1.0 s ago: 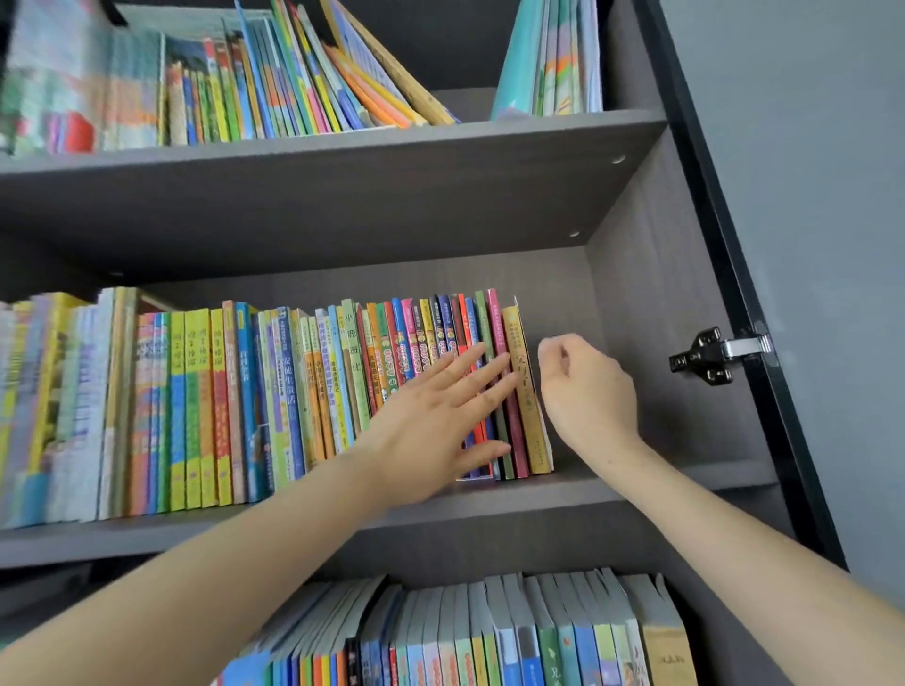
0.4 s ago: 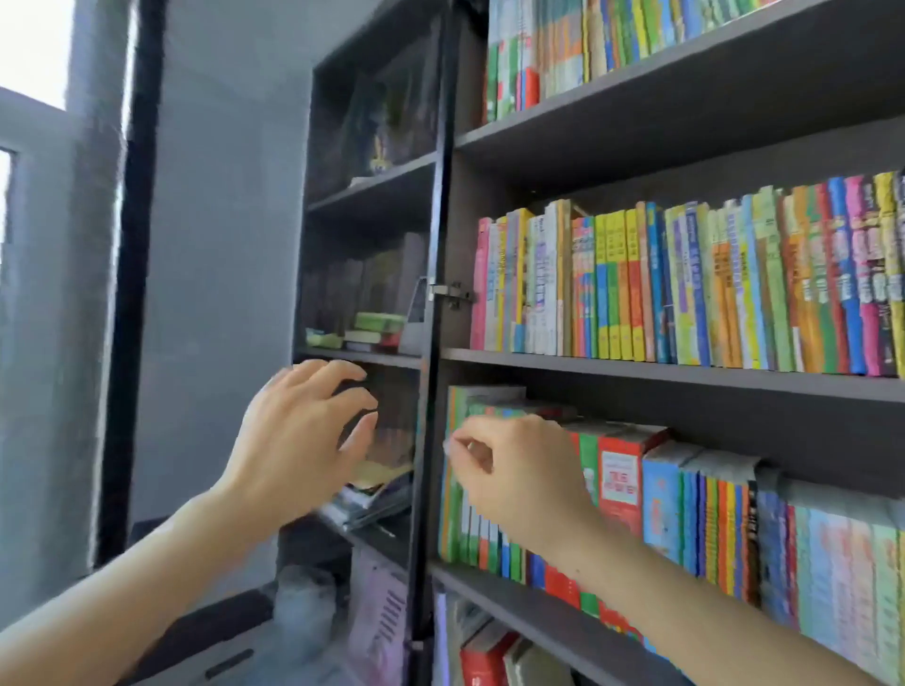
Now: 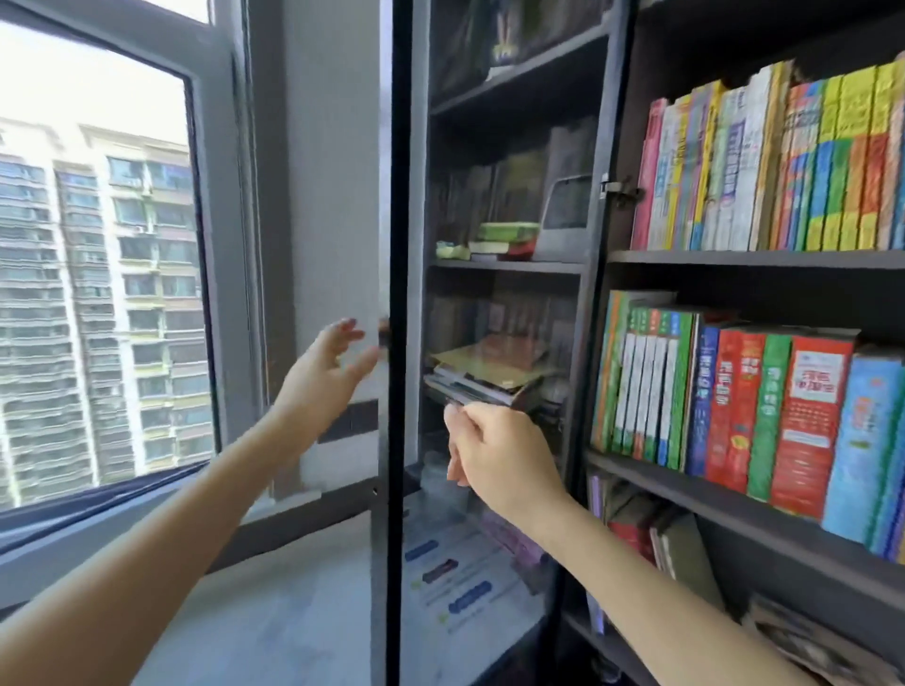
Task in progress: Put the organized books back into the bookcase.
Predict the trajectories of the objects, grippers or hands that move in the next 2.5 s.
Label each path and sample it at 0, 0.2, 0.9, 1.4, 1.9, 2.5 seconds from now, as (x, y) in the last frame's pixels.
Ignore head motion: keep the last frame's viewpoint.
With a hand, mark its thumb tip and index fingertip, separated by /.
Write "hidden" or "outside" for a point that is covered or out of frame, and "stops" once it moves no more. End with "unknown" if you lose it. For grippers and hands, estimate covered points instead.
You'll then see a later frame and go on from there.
black-framed glass bookcase door: (488, 375) (465, 390) (735, 525) outside outside (710, 613)
left hand: (382, 353)/(362, 322) (385, 398)/(398, 342) outside outside outside (543, 629)/(562, 583)
right hand: (448, 398)/(461, 449) (468, 434)/(472, 499) outside unknown

